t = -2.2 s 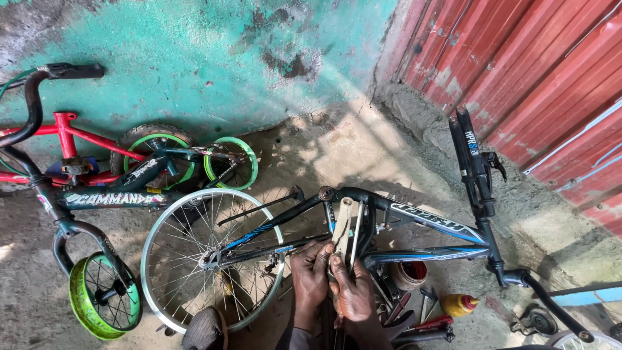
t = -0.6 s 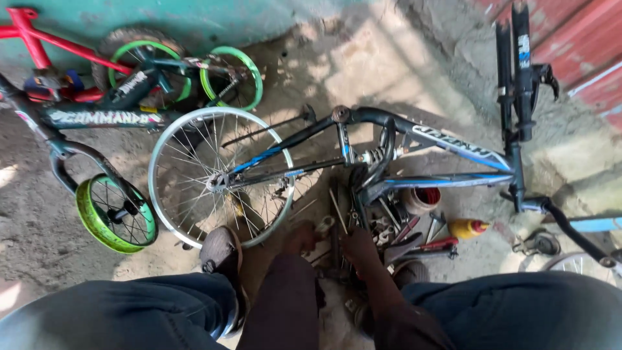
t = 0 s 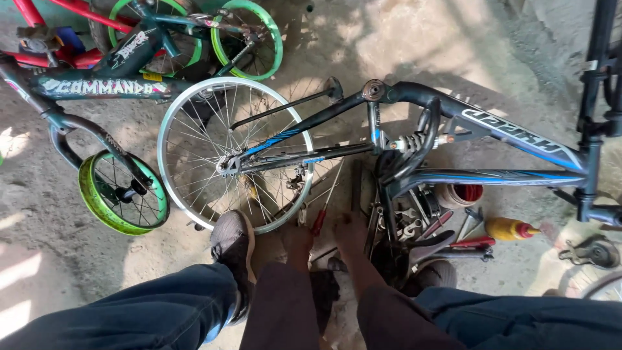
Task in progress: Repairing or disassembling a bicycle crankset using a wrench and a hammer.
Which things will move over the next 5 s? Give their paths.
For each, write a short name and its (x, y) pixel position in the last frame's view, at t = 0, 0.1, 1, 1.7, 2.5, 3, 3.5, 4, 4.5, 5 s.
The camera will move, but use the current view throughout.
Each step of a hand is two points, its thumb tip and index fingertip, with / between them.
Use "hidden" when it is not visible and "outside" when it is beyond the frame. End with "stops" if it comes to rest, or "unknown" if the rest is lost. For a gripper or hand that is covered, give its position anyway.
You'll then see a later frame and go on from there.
cream metal crank arm: (301, 222) (296, 228) (287, 238) (304, 211) (319, 189) (312, 221) (306, 227) (314, 233) stops
thin metal pin: hidden hidden hidden (331, 214) (347, 171) (347, 199) (332, 216) (329, 214) (332, 222) (336, 221)
left hand: (305, 230)/(299, 228) (303, 231)/(296, 229) (296, 236)/(300, 244) (308, 211)/(303, 212) (307, 178)/(325, 179) (316, 218)/(306, 213) (305, 231)/(300, 221) (318, 233)/(311, 226) (319, 232)/(316, 225) (320, 230)/(314, 219)
right hand: (343, 215)/(342, 213) (326, 206)/(327, 205) (311, 211)/(316, 207) (342, 206)/(340, 210) (358, 182)/(352, 171) (339, 204)/(335, 198) (340, 212)/(330, 212) (339, 209)/(329, 210) (339, 214)/(337, 220) (340, 217)/(341, 218)

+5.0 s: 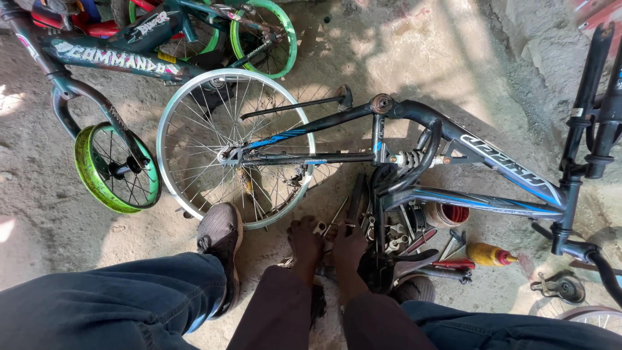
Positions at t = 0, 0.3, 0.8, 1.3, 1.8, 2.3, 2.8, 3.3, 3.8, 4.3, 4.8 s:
cream metal crank arm: (314, 235) (315, 236) (315, 236) (316, 236) (316, 236) (324, 211) (365, 207) (376, 207) (324, 250) (309, 227) (310, 228)
thin metal pin: (335, 226) (337, 227) hidden hidden hidden (356, 205) (416, 157) (440, 162) (385, 177) (340, 217) (329, 215)
left hand: (317, 234)/(312, 222) (318, 234)/(317, 221) (316, 232)/(316, 223) (318, 232)/(318, 223) (320, 237)/(314, 225) (328, 203)/(329, 197) (357, 158)/(375, 157) (368, 149)/(388, 150) (337, 204)/(333, 208) (318, 222)/(310, 213) (317, 228)/(315, 216)
right hand: (341, 222)/(341, 223) (340, 223)/(339, 223) (337, 225)/(336, 224) (333, 226)/(335, 224) (334, 233)/(332, 231) (370, 203)/(358, 201) (446, 159)/(418, 154) (479, 163)/(440, 159) (397, 172)/(376, 177) (345, 215)/(334, 215) (335, 212)/(329, 210)

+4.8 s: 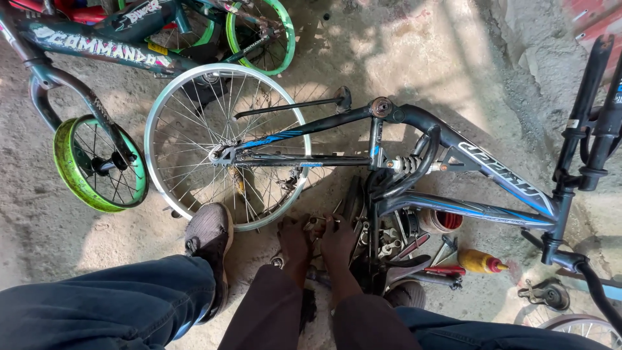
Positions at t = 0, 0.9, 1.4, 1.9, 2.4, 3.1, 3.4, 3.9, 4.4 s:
thin metal pin: (327, 220) (338, 210) (336, 217) (332, 217) (330, 220) stops
left hand: (311, 231)/(311, 218) (311, 226)/(304, 221) (299, 219)/(299, 212) (310, 234)/(308, 220) (313, 234)/(310, 220) (315, 233)/(309, 220) (311, 238)/(304, 225) (310, 234)/(301, 226) (309, 235)/(301, 233)
right hand: (332, 218)/(326, 215) (345, 211)/(338, 208) (338, 216)/(329, 214) (337, 216)/(327, 215) (337, 218)/(328, 217) (333, 222)/(329, 221) (338, 218)/(327, 218) (338, 218)/(327, 217) (332, 221)/(321, 221)

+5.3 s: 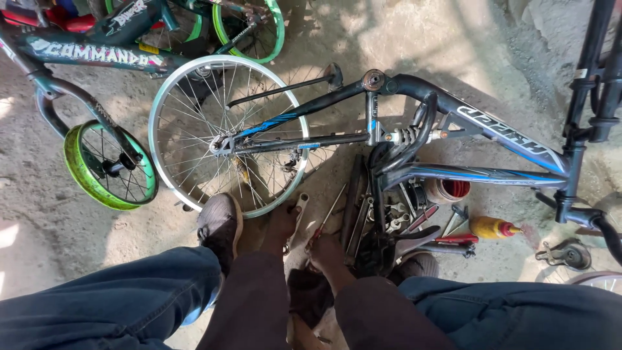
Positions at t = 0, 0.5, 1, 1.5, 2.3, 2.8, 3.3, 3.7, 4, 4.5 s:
cream metal crank arm: (295, 222) (298, 225) (296, 209) (310, 221) (299, 222) (292, 211) (300, 216) stops
thin metal pin: hidden hidden hidden hidden hidden hidden hidden (335, 198) (318, 198) (312, 195)
left hand: (301, 205)/(296, 204) (296, 204)/(288, 205) (294, 205)/(291, 205) (302, 182)/(316, 194) (293, 195)/(296, 200) (301, 212)/(286, 200) (315, 222)/(304, 209) (316, 214)/(300, 208) (314, 211)/(300, 205) (310, 206)/(301, 202)
right hand: (309, 242)/(308, 250) (329, 214)/(321, 226) (329, 208)/(318, 218) (319, 212)/(319, 225) (309, 236)/(312, 242) (298, 251)/(290, 252) (312, 254)/(312, 257) (343, 192)/(334, 195) (331, 194)/(323, 193) (318, 190)/(315, 190)

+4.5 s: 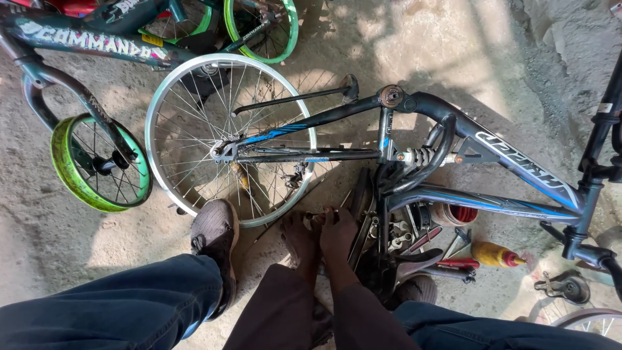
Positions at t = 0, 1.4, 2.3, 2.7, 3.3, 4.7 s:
cream metal crank arm: (305, 227) (295, 255) hidden hidden hidden (297, 261)
thin metal pin: (322, 215) hidden hidden (310, 211) (307, 216) (314, 218)
ball-peen hammer: (358, 199) (358, 199) (346, 230) (421, 263) (391, 228) (403, 235)
left hand: (316, 223)/(306, 217) (321, 217)/(317, 204) (316, 213)/(321, 217) (315, 217)/(318, 219) (314, 218)/(316, 218) (316, 221)/(321, 224)
right hand: (329, 209)/(325, 209) (304, 201)/(318, 203) (331, 247)/(349, 251) (382, 255)/(378, 232) (383, 228)/(379, 235) (394, 226)/(382, 238)

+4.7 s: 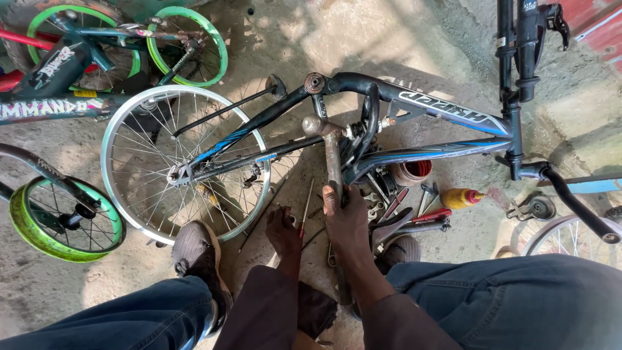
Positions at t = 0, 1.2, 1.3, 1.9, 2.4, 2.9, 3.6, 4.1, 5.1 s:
ball-peen hammer: (335, 190) (325, 194) (323, 196) (314, 234) (313, 236) (308, 232) (313, 241) (329, 221) (323, 229)
left hand: (286, 210)/(291, 212) (288, 209)/(292, 213) (287, 209)/(292, 211) (293, 211)/(293, 204) (294, 211)/(294, 204) (292, 210)/(293, 203) (298, 215)/(298, 207) (285, 206)/(286, 206) (293, 207)/(295, 204)
right hand: (332, 186)/(329, 200) (319, 196)/(320, 200) (319, 198)/(321, 200) (306, 240)/(314, 240) (306, 233)/(309, 246) (300, 230)/(305, 241) (308, 239)/(315, 249) (328, 209)/(321, 227) (318, 216)/(317, 232)

